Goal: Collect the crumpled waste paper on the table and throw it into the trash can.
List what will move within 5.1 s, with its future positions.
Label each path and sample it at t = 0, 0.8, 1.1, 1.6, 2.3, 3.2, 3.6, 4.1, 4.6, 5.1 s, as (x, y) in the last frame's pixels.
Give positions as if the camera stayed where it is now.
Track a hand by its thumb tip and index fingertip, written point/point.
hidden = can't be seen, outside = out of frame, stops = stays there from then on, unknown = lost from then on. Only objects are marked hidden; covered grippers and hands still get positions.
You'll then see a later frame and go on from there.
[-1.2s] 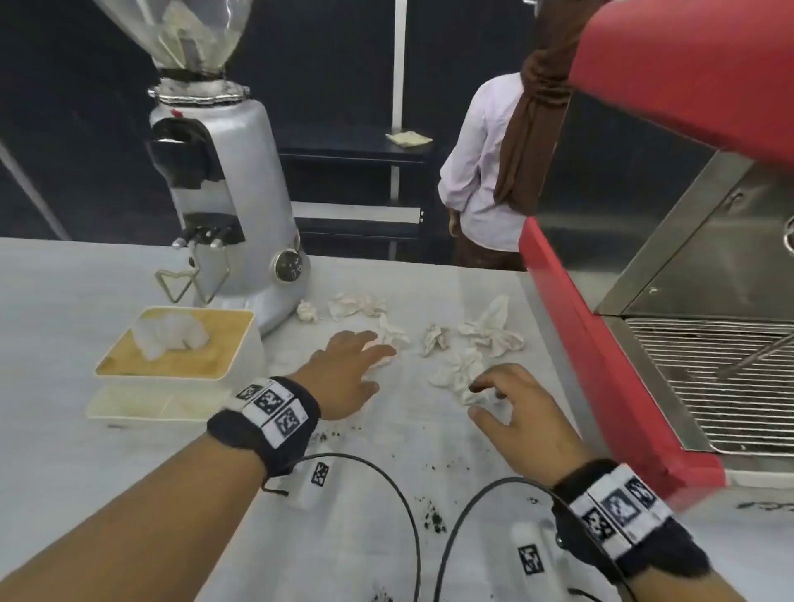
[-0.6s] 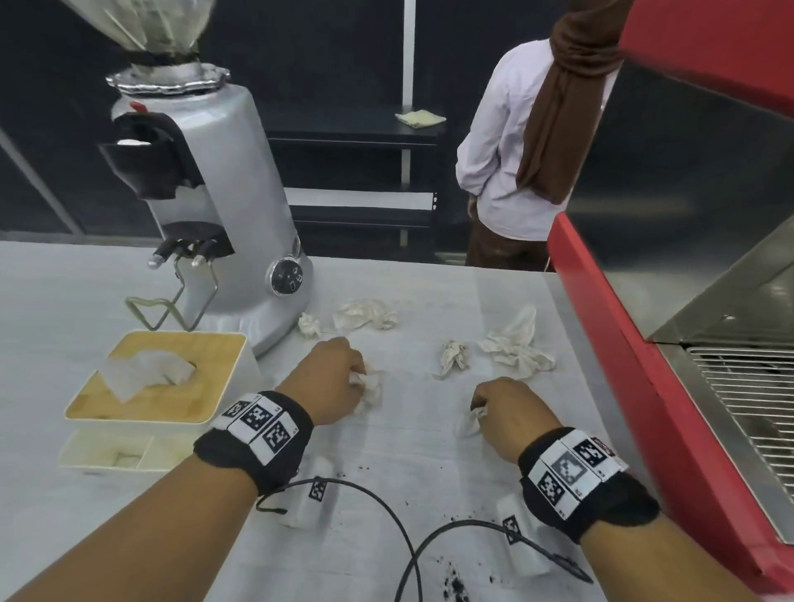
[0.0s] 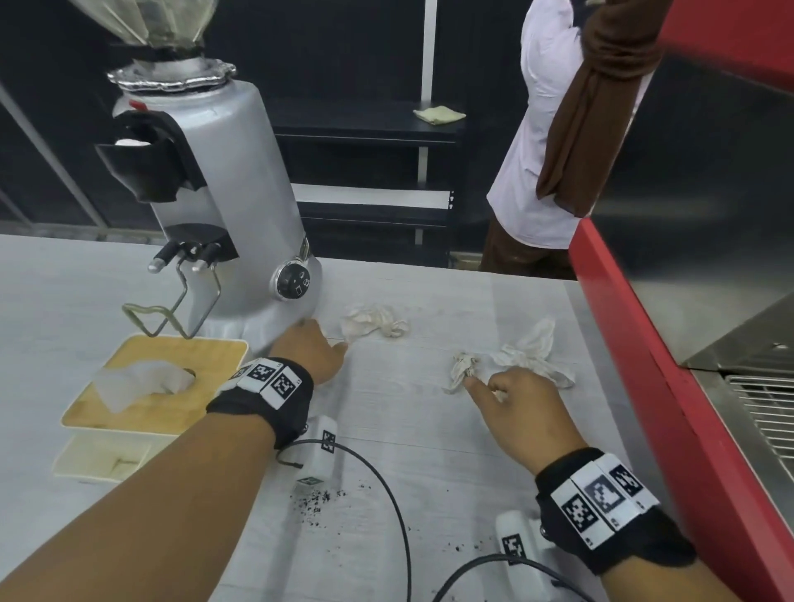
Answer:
small stained crumpled tissue: (463, 369) (477, 384) hidden hidden hidden hidden hidden hidden hidden hidden
crumpled white tissue: (375, 323) (375, 323) (389, 335) (376, 336) (429, 467) outside outside outside outside outside
large crumpled white tissue: (533, 354) (533, 354) (522, 356) (511, 376) (597, 518) outside hidden outside outside outside
left hand: (343, 339)/(310, 321) (363, 326)/(365, 290) (407, 339)/(381, 331) (383, 345)/(394, 328) (470, 504)/(462, 496) outside unknown
right hand: (468, 378)/(502, 416) (472, 385)/(469, 381) (486, 353)/(532, 325) (490, 361)/(515, 386) (553, 539)/(585, 556) unknown

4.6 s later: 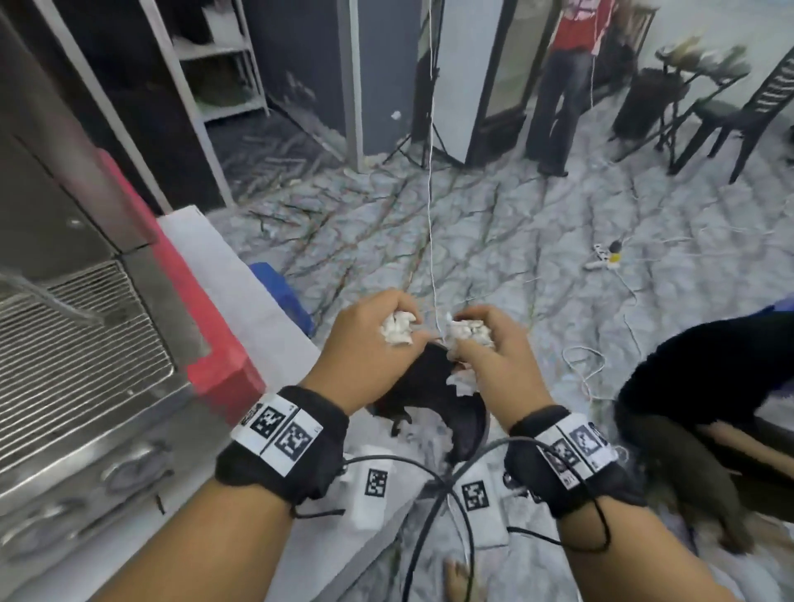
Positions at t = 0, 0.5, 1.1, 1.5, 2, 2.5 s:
crumpled white tissue: (398, 328) (424, 283) (413, 280) (407, 342) (385, 391) hidden
large crumpled white tissue: (469, 334) (486, 303) (444, 301) (430, 345) (414, 384) hidden
left hand: (426, 332)/(417, 326) (447, 286)/(437, 280) (423, 274)/(409, 265) (411, 335)/(402, 333) (392, 384)/(378, 387) (396, 383)/(389, 384)
right hand: (457, 352)/(451, 322) (497, 315)/(481, 282) (453, 299)/(440, 281) (436, 339)/(436, 334) (411, 378)/(420, 383) (429, 384)/(429, 384)

